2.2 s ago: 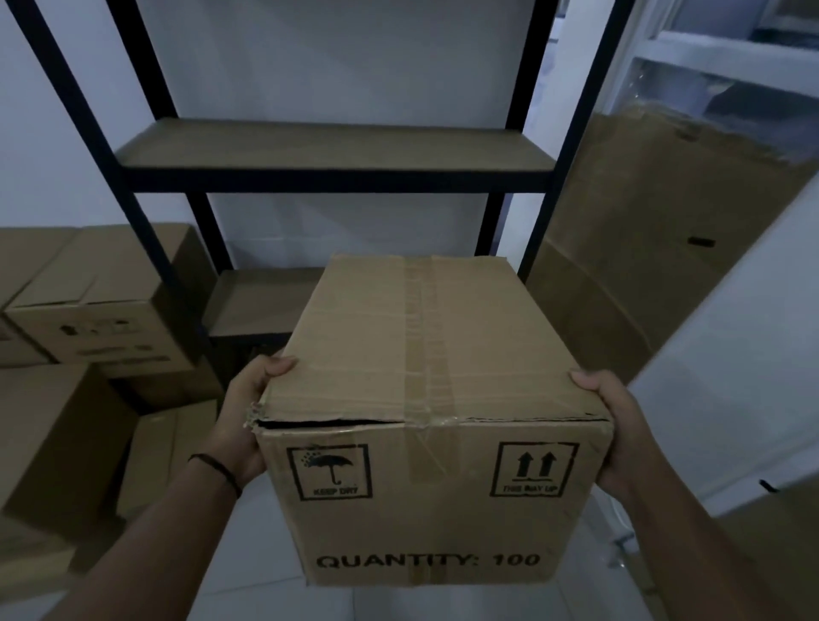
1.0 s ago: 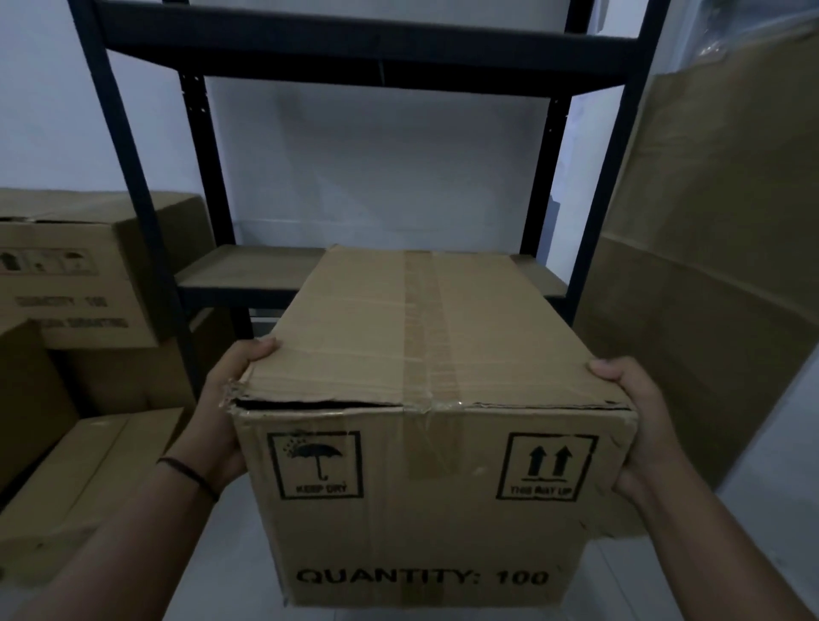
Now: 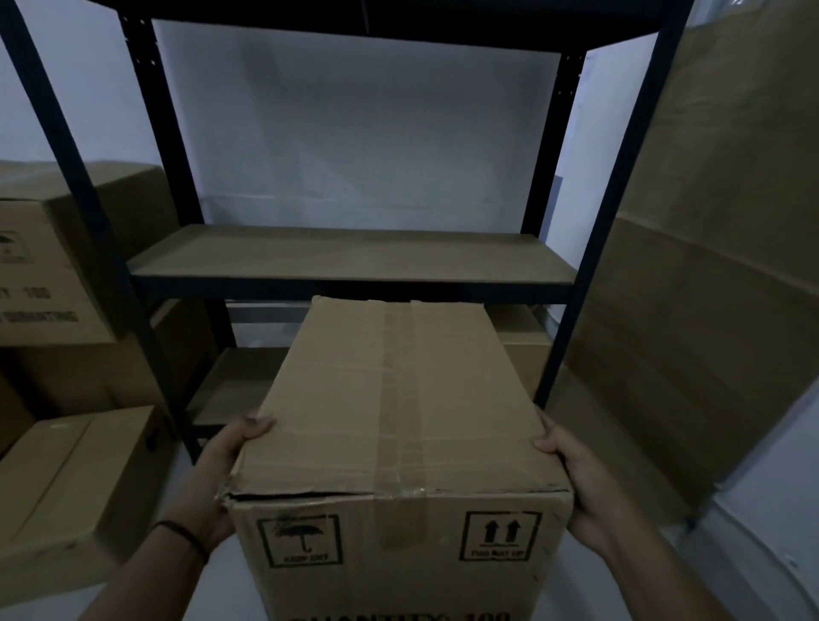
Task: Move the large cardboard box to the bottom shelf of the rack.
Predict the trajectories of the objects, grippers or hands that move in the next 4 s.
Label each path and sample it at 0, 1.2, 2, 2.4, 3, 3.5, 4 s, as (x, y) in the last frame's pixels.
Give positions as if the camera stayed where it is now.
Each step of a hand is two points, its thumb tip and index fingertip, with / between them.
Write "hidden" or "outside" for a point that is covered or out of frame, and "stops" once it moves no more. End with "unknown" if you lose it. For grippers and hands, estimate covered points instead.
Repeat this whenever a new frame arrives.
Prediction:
large cardboard box with torn top edge: (399, 467) (389, 421) (396, 404) (395, 395) (406, 377) (409, 370) (408, 364)
left hand: (277, 417)/(301, 413) (307, 385)/(318, 381) (320, 373)/(319, 366) (347, 391)/(316, 367) (352, 364)/(331, 343) (357, 351)/(340, 335) (362, 333)/(345, 326)
right hand: (526, 442)/(502, 404) (472, 405)/(467, 384) (444, 420)/(473, 384) (463, 408)/(479, 384) (481, 366)/(486, 351) (481, 349)/(491, 342) (475, 331)/(482, 336)

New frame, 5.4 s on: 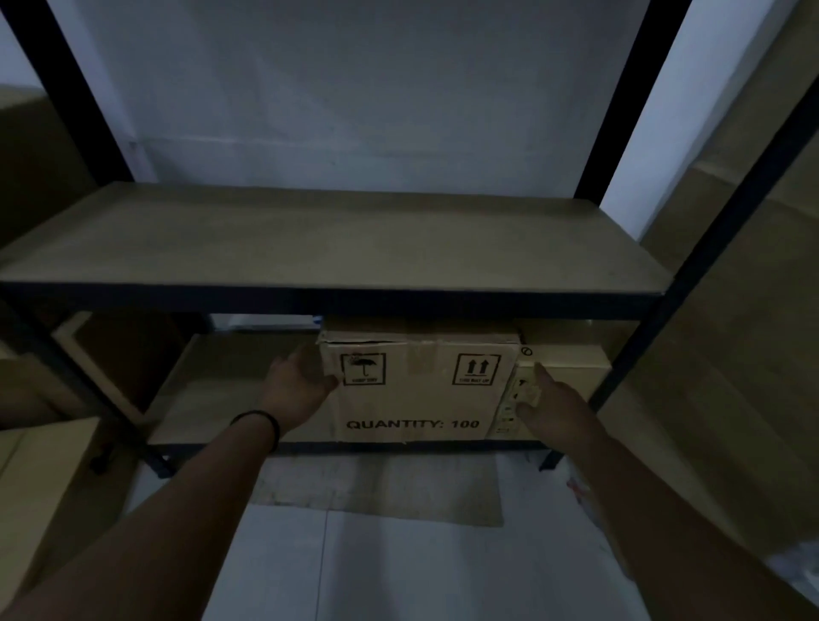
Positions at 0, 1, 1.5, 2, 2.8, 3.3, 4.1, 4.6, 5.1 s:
left hand: (339, 375)/(311, 345) outside outside/(29, 505) unknown
right hand: (513, 398)/(540, 357) outside outside/(724, 602) unknown

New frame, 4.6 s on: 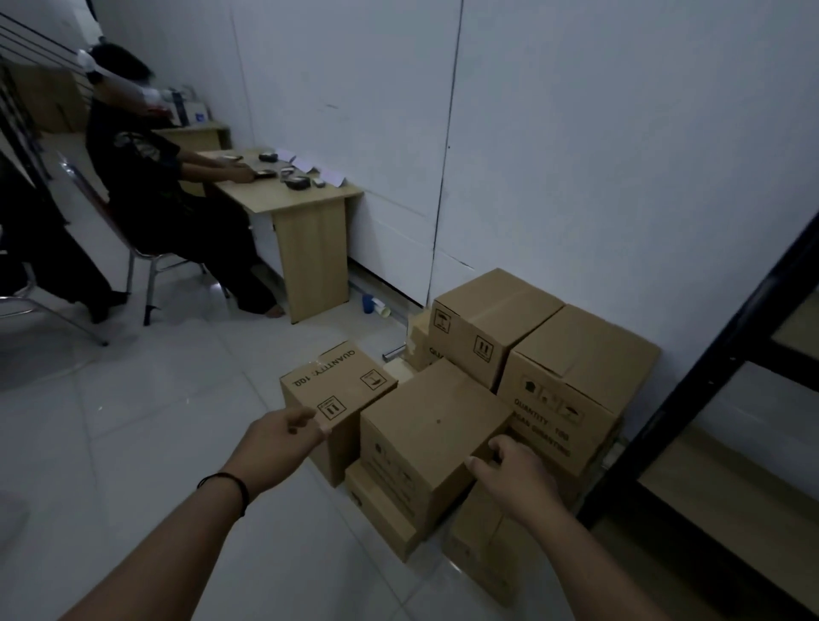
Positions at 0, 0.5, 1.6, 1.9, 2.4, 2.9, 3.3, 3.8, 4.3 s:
large cardboard box with stained top: (337, 403) (337, 403) (337, 403) (337, 403) (337, 402) (337, 402) (339, 351) (357, 271) (384, 271)
left hand: (327, 421)/(314, 405) (261, 336)/(258, 330) (322, 300)/(322, 295) (313, 317)/(314, 313) (321, 354)/(321, 347) (324, 355)/(321, 352) (323, 297)/(318, 294) (326, 221)/(332, 223) (348, 226)/(360, 230)
right hand: (467, 451)/(485, 441) (359, 363)/(381, 360) (363, 330)/(380, 343) (348, 342)/(357, 353) (350, 389)/(369, 401) (348, 381)/(363, 395) (348, 329)/(362, 336) (361, 240)/(374, 240) (379, 221)/(400, 225)

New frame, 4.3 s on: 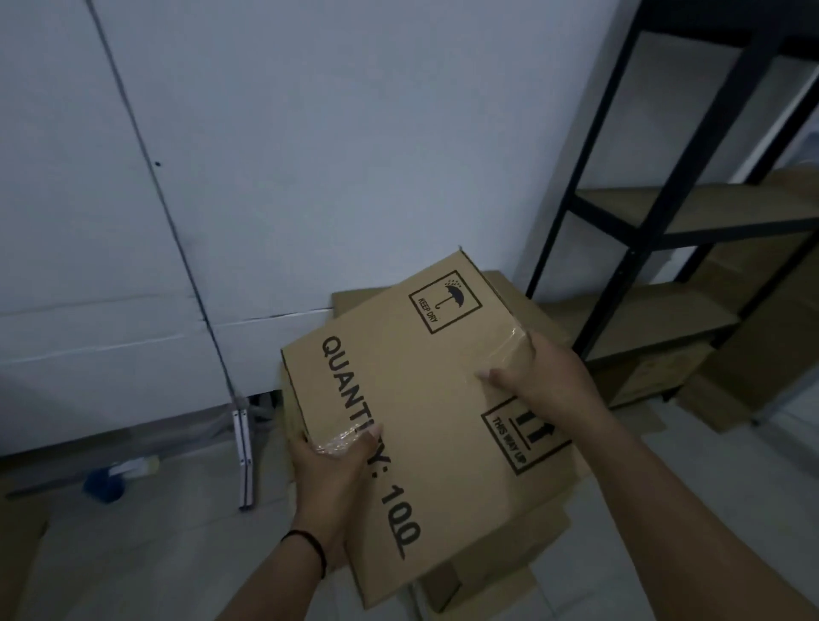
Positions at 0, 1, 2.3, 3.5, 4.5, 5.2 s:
large cardboard box with stained top: (429, 423) (494, 476) (520, 481) (621, 506) outside outside
left hand: (384, 428)/(332, 410) (434, 457)/(421, 477) (485, 475)/(450, 460) (566, 482)/(532, 448) outside outside
right hand: (478, 369)/(504, 346) (510, 446)/(519, 404) (589, 521)/(650, 525) (807, 612)/(808, 587) outside outside

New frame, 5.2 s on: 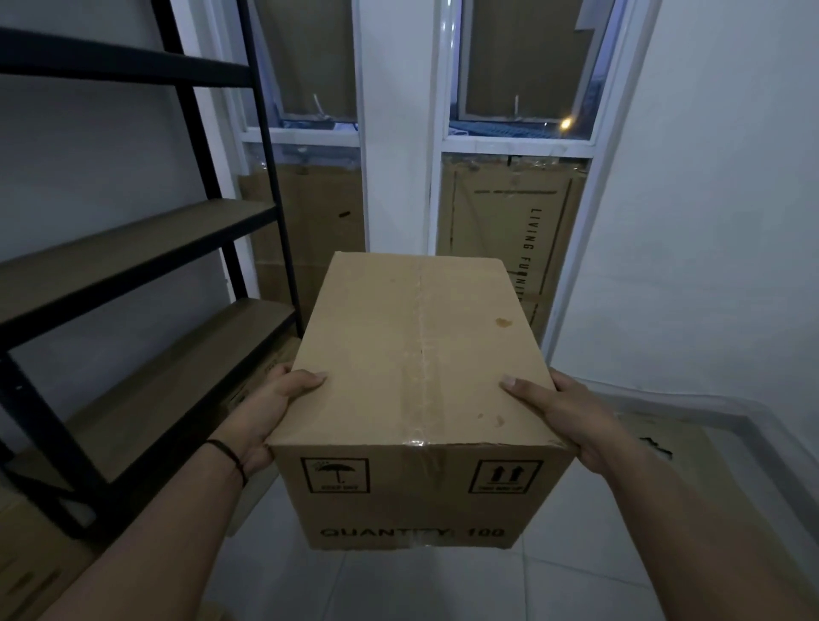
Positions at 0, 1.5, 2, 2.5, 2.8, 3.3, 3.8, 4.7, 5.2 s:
large cardboard box with stained top: (420, 399) (357, 286) (348, 309) (325, 359) (323, 392) (331, 440) (337, 449) (278, 474) (266, 471)
left hand: (325, 377)/(321, 370) (312, 286)/(296, 302) (310, 328)/(306, 325) (285, 391)/(260, 390) (286, 426)/(270, 421) (297, 471)/(284, 468) (301, 478)/(291, 476) (249, 516)/(246, 515) (236, 508)/(228, 506)
right hand: (503, 379)/(511, 372) (390, 261)/(384, 264) (369, 281)/(360, 284) (350, 323)/(336, 326) (344, 351)/(333, 355) (344, 395)/(336, 397) (347, 403)/(341, 404) (299, 437)/(290, 436) (286, 432)/(276, 429)

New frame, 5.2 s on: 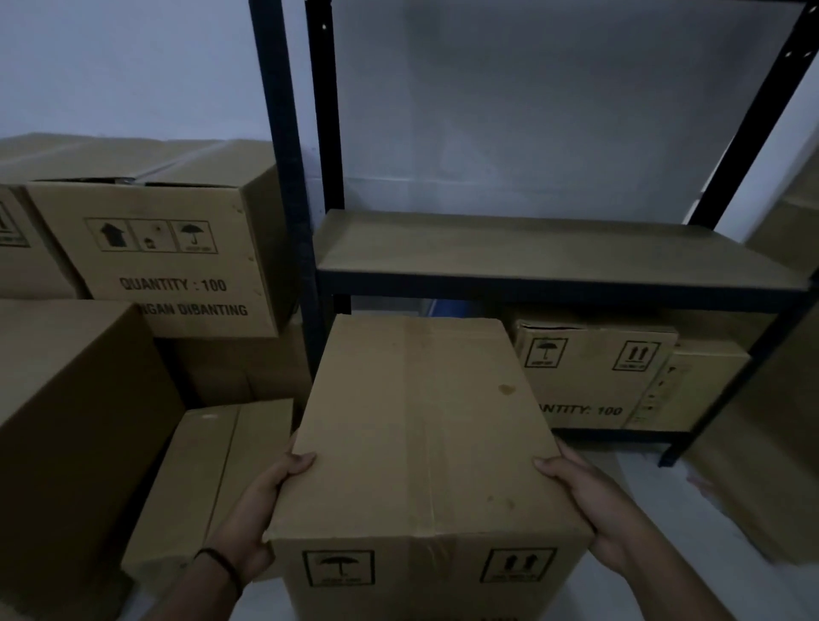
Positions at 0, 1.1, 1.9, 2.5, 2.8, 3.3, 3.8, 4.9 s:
large cardboard box with stained top: (425, 471) (431, 426) (429, 394) (428, 367) (429, 365) (429, 364) (434, 371) (434, 371)
left hand: (317, 457)/(335, 440) (346, 405)/(352, 387) (365, 381)/(336, 358) (377, 328)/(353, 315) (377, 320)/(352, 308) (380, 319)/(356, 307) (374, 370)/(356, 338) outside
right hand: (534, 459)/(523, 431) (495, 484)/(531, 418) (518, 397)/(521, 376) (510, 335)/(512, 329) (508, 320)/(509, 314) (507, 326)/(508, 313) (511, 376)/(526, 337) outside/(376, 569)

